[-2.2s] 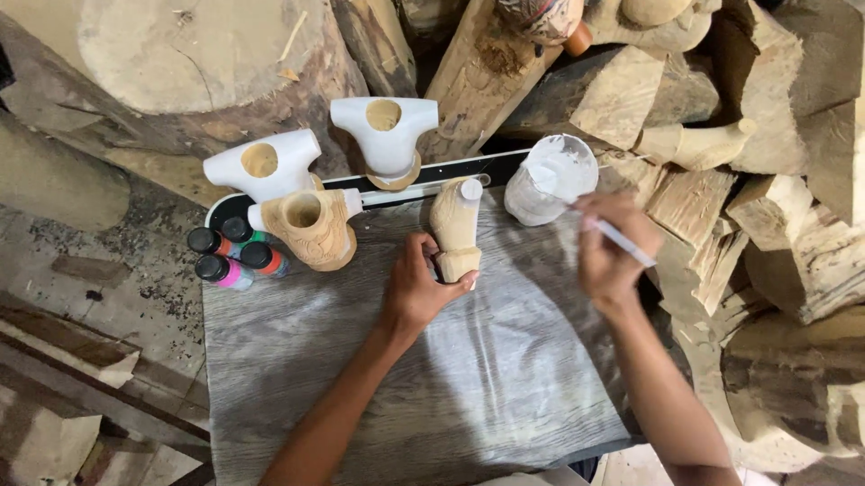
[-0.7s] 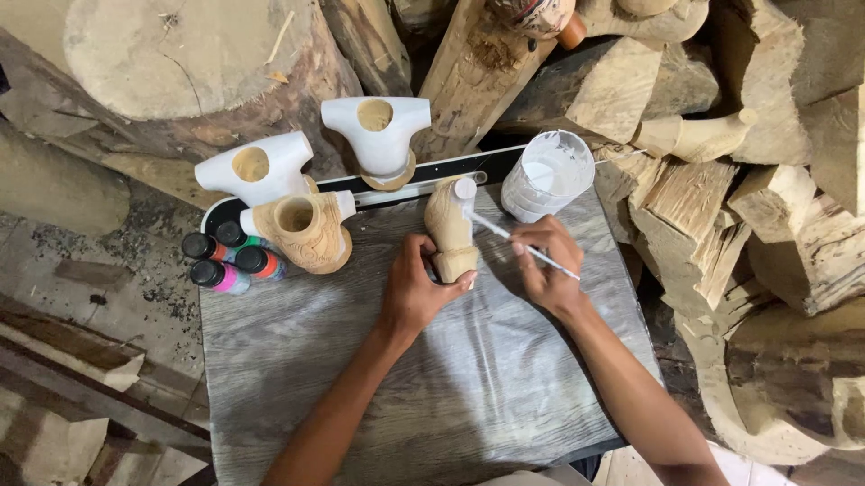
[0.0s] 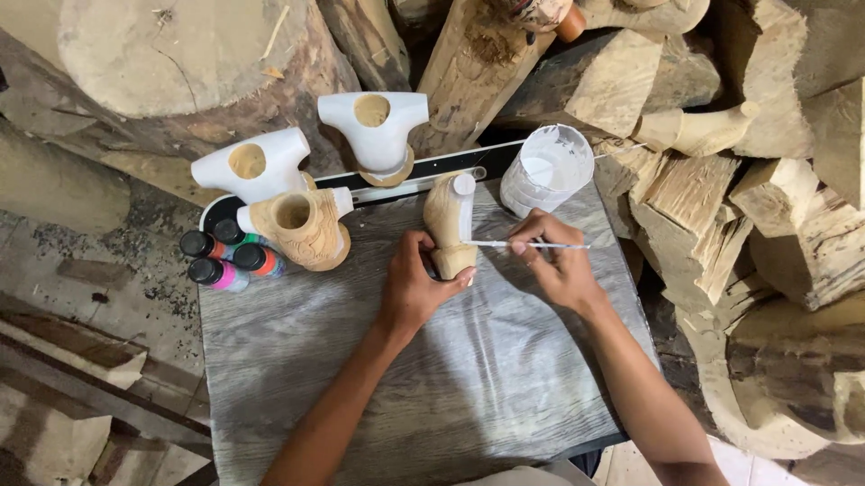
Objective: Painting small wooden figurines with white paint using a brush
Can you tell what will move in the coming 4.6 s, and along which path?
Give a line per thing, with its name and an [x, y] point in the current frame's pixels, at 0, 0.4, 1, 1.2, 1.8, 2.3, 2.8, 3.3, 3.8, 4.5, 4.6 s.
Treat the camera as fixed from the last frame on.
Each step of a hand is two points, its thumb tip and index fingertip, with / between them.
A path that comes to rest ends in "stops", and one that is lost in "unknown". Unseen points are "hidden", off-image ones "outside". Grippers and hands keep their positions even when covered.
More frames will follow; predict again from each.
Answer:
thin white paintbrush: [527, 244] [520, 221] [524, 218] [524, 221] [522, 229] [517, 238] [509, 215] [504, 228] [503, 225] [491, 224] [492, 225]
right hand: [511, 242]/[512, 248] [505, 222]/[510, 225] [508, 218]/[509, 219] [511, 218]/[513, 216] [505, 225]/[507, 227] [499, 236]/[501, 238] [496, 213]/[496, 213] [491, 227]/[488, 227] [482, 225]/[485, 226] stops

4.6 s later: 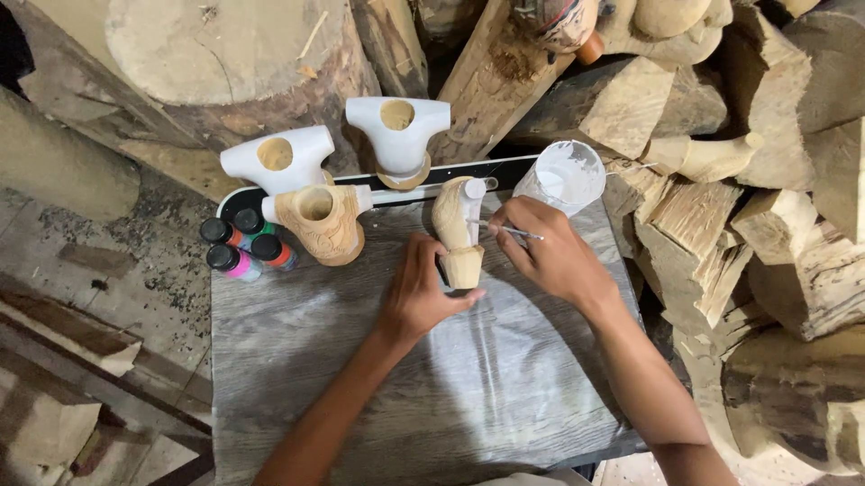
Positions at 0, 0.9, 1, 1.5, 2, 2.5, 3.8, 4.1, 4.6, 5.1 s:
left hand: [479, 291]/[445, 256] [451, 288]/[457, 252] [450, 287]/[458, 253] [456, 292]/[457, 250] [468, 291]/[448, 200] [469, 296]/[460, 190] [467, 295]/[459, 192] [469, 295]/[454, 186] stops
right hand: [495, 231]/[498, 229] [497, 243]/[504, 242] [498, 239]/[505, 240] [496, 226]/[498, 227] [497, 227]/[498, 227] [501, 222]/[501, 224] [497, 240]/[503, 243] [504, 222]/[504, 225] [511, 237]/[515, 241] [510, 236]/[508, 238]

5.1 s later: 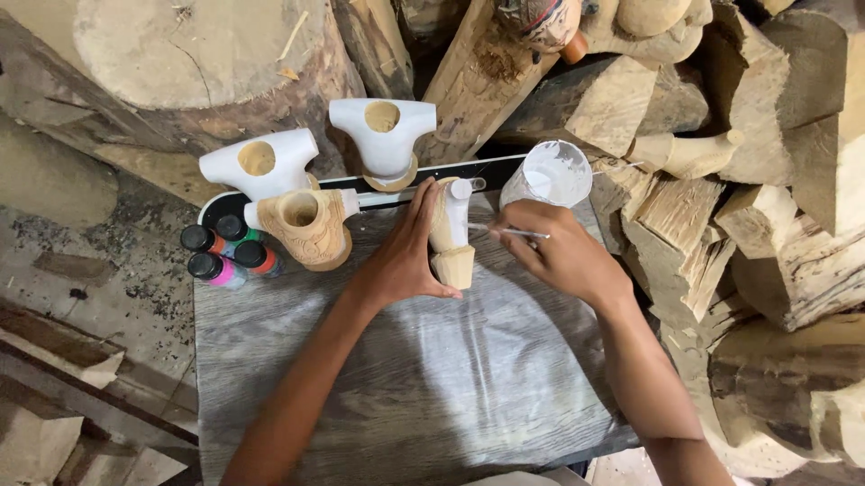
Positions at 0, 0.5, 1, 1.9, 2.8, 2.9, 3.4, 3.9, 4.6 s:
thin white paintbrush: [510, 231] [505, 243] [512, 230] [513, 219] [511, 229] [510, 218] [520, 204] [515, 214] [517, 207]
right hand: [501, 238]/[499, 241] [500, 253]/[502, 253] [499, 237]/[497, 237] [496, 222]/[496, 223] [501, 235]/[500, 233] [498, 222]/[496, 222] [503, 209]/[504, 208] [499, 216]/[497, 216] [501, 208]/[500, 209]

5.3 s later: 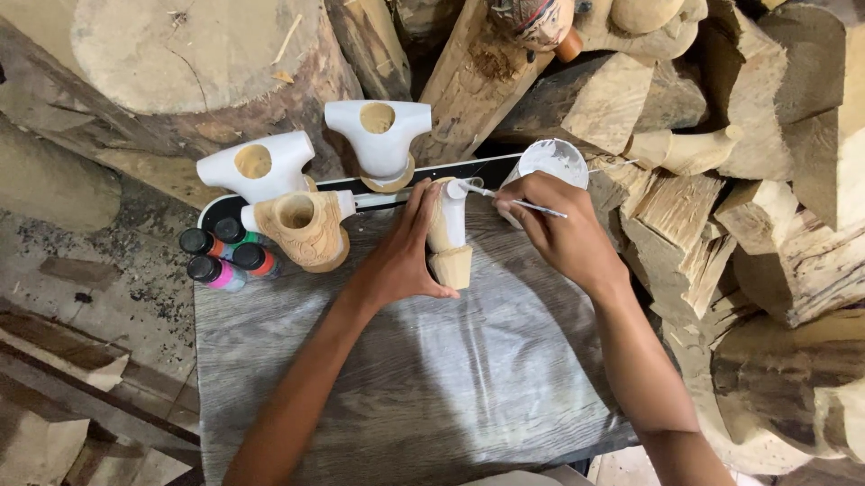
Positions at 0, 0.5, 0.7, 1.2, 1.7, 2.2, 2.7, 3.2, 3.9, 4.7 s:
thin white paintbrush: [514, 201] [497, 221] [501, 229] [492, 221] [492, 230] [492, 232] [499, 226] [489, 222] [501, 225] [513, 236]
right hand: [500, 203]/[501, 205] [483, 224]/[481, 228] [482, 234]/[486, 238] [479, 227]/[478, 228] [474, 232]/[483, 239] [472, 234]/[478, 240] [478, 234]/[486, 238] [474, 227]/[479, 231] [482, 233]/[488, 237] [499, 239]/[496, 238]

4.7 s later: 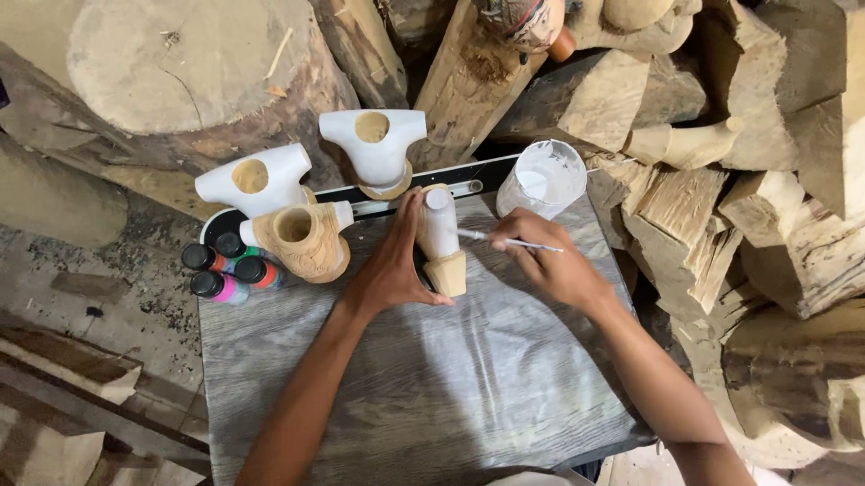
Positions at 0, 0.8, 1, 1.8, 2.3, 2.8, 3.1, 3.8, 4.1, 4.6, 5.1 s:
thin white paintbrush: [510, 242] [516, 254] [529, 246] [520, 248] [506, 270] [502, 268] [519, 245] [507, 271] [520, 242] [511, 245] [502, 250]
left hand: [454, 310]/[421, 195] [453, 311]/[425, 195] [457, 308]/[430, 194] [461, 305]/[435, 192] [463, 306]/[438, 193] [460, 305]/[437, 190] [456, 304]/[437, 190] [460, 305]/[436, 192] [459, 305]/[439, 191] [460, 307]/[436, 191] [462, 306]/[431, 190]
right hand: [496, 246]/[493, 245] [498, 255]/[497, 256] [517, 246]/[514, 245] [505, 249]/[503, 253] [487, 268]/[487, 269] [488, 266]/[489, 269] [510, 243]/[513, 244] [484, 265]/[485, 267] [510, 239]/[511, 241] [496, 242]/[496, 241] [489, 246]/[493, 253]

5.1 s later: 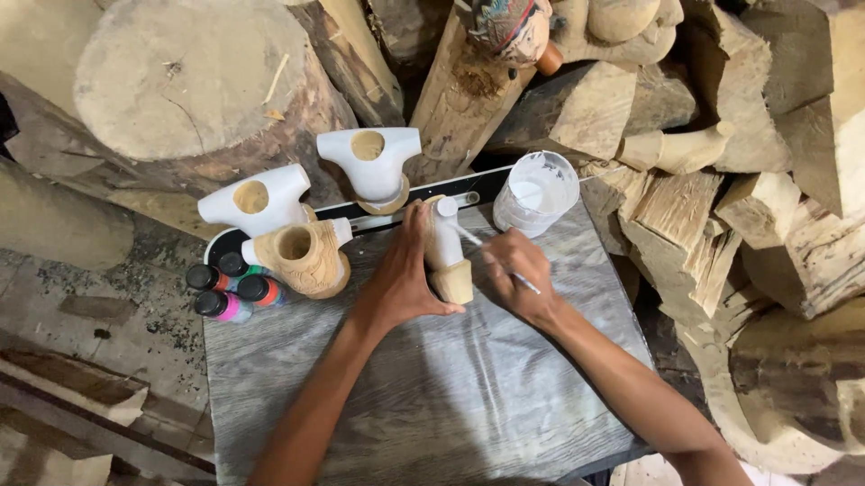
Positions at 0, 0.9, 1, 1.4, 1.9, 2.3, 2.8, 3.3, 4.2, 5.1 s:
thin white paintbrush: [497, 259] [499, 270] [511, 256] [493, 279] [505, 263] [513, 245] [531, 272] [583, 179] [584, 154] [599, 196]
left hand: [461, 316]/[425, 204] [459, 316]/[426, 203] [458, 315]/[422, 202] [452, 318]/[416, 207] [446, 316]/[416, 223] [454, 312]/[428, 241] [455, 307]/[422, 237] [460, 310]/[439, 216] stops
right hand: [484, 256]/[488, 262] [490, 266]/[488, 266] [505, 251]/[503, 252] [480, 278]/[476, 277] [490, 257]/[486, 258] [509, 243]/[504, 242] [515, 265]/[514, 263] [570, 195]/[568, 186] [568, 173]/[563, 166] [590, 197]/[581, 192]

